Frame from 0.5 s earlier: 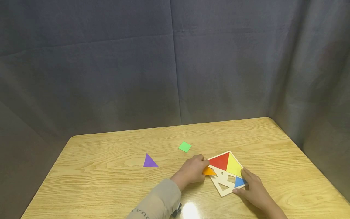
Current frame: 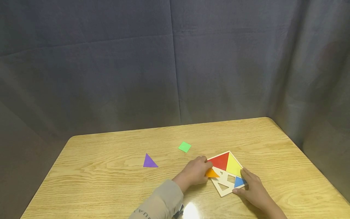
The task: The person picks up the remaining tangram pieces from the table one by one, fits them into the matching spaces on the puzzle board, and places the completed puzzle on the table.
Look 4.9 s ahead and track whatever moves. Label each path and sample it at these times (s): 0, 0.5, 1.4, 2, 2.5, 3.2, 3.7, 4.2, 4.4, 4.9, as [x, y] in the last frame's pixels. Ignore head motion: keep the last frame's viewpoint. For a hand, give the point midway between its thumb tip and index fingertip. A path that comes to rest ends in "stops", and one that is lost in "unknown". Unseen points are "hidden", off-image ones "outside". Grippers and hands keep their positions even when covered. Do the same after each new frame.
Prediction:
orange parallelogram tangram piece: [211, 173] [212, 174] [217, 176] [218, 176] [220, 177] [220, 177] [221, 179] [222, 181] [222, 182] [219, 176]
left hand: [207, 169] [208, 170] [212, 172] [214, 173] [215, 173] [215, 174] [215, 176] [216, 175] [215, 178] [213, 183]

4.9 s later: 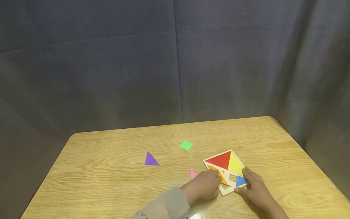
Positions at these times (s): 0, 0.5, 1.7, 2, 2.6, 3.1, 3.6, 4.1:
left hand: [214, 182] [215, 180] [213, 175] [211, 174] [205, 168] [199, 163] [196, 158] unknown

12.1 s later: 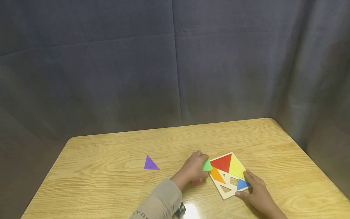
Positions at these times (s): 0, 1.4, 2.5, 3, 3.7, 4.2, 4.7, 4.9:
green square tangram piece: [206, 165] [213, 174] [220, 179] [223, 181] [227, 183] [229, 185] stops
left hand: [206, 162] [213, 171] [219, 176] [221, 178] [225, 180] [226, 182] stops

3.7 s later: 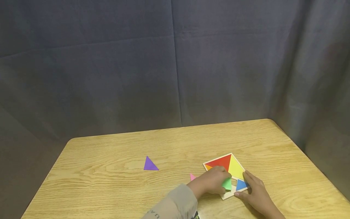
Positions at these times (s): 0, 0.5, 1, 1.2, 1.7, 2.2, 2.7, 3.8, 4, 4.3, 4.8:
green square tangram piece: [226, 184] [229, 185] [231, 185] [231, 185] [232, 185] [233, 185] [234, 185] stops
left hand: [225, 180] [226, 183] [228, 182] [228, 182] [229, 182] [229, 182] [231, 181] stops

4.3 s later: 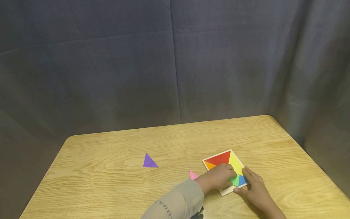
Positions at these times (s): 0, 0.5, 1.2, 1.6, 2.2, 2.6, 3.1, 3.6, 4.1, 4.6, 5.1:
left hand: [231, 177] [231, 177] [230, 177] [228, 175] [216, 170] [207, 170] [201, 170] [197, 172] [195, 172] stops

